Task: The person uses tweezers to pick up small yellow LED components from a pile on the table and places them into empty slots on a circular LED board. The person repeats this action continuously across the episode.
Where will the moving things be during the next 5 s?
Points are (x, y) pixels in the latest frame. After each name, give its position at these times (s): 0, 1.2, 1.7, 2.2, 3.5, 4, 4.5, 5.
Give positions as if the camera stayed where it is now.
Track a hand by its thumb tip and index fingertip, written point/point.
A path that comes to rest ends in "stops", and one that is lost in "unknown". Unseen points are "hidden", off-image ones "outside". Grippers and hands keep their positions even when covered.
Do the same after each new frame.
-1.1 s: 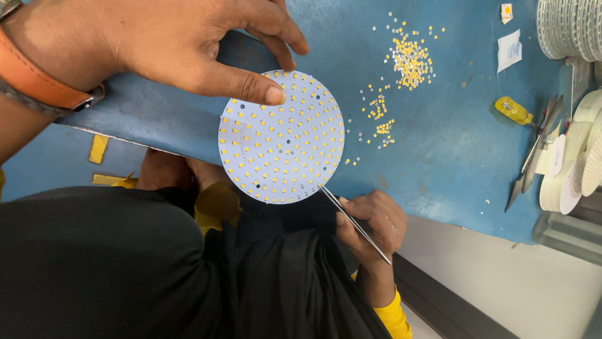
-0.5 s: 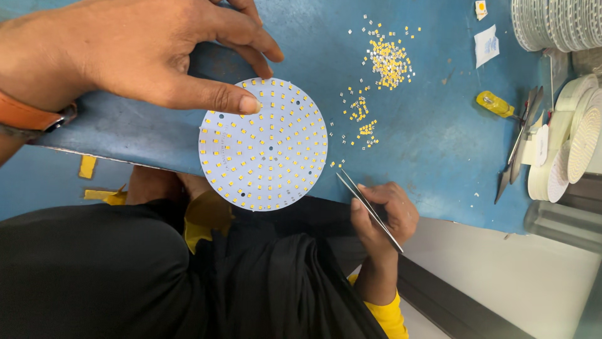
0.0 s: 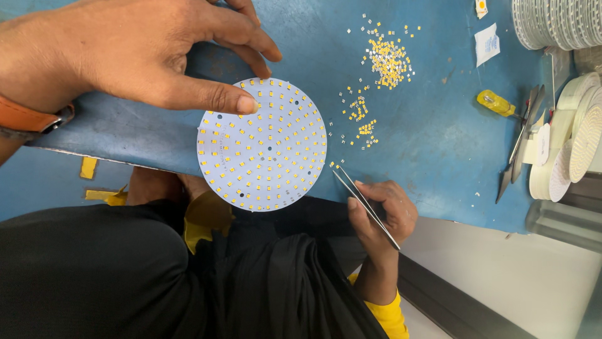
metal tweezers: (367, 208) (369, 209) (413, 200) (339, 232) (380, 198) (367, 219) (316, 239) (360, 211)
small yellow LED chip: (338, 167) (336, 169) (321, 180) (305, 191) hidden hidden hidden hidden
small yellow LED chip: (342, 161) (342, 161) (342, 161) (342, 161) (342, 161) (338, 171) (286, 191) hidden
left hand: (249, 113)/(268, 51) (247, 114)/(265, 53) (250, 110)/(273, 57) (253, 102)/(269, 44) (258, 103)/(280, 50) (248, 100)/(267, 41) stops
right hand: (352, 194)/(363, 191) (354, 195)/(362, 190) (429, 207)/(415, 211) (321, 214)/(332, 213) (362, 179)/(370, 174) (352, 200)/(362, 199) (298, 220)/(309, 216) (348, 193)/(355, 192)

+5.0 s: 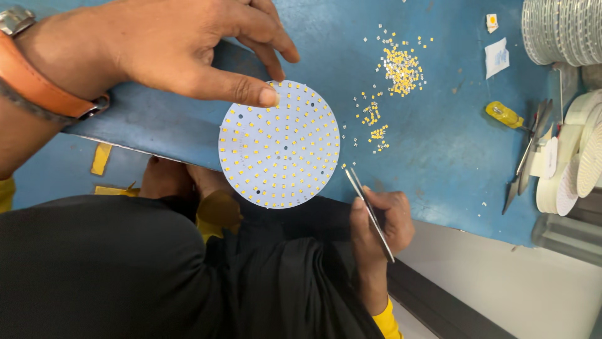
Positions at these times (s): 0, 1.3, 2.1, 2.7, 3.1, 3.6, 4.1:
metal tweezers: (371, 215) (372, 211) (322, 247) (403, 199) (398, 198) (396, 206) (330, 240)
small yellow LED chip: (343, 166) (350, 165) (299, 199) hidden hidden hidden hidden
small yellow LED chip: hidden hidden hidden (384, 149) (381, 150) (377, 158) (305, 195)
left hand: (269, 104)/(287, 53) (272, 105)/(285, 52) (276, 102)/(285, 51) (277, 100)/(296, 55) (285, 106)/(305, 57) (272, 100)/(292, 49) (269, 102)/(279, 48)
right hand: (359, 197)/(366, 196) (358, 192)/(367, 188) (306, 227)/(317, 225) (394, 182)/(400, 179) (387, 180)/(397, 173) (387, 186)/(393, 184) (315, 221)/(325, 221)

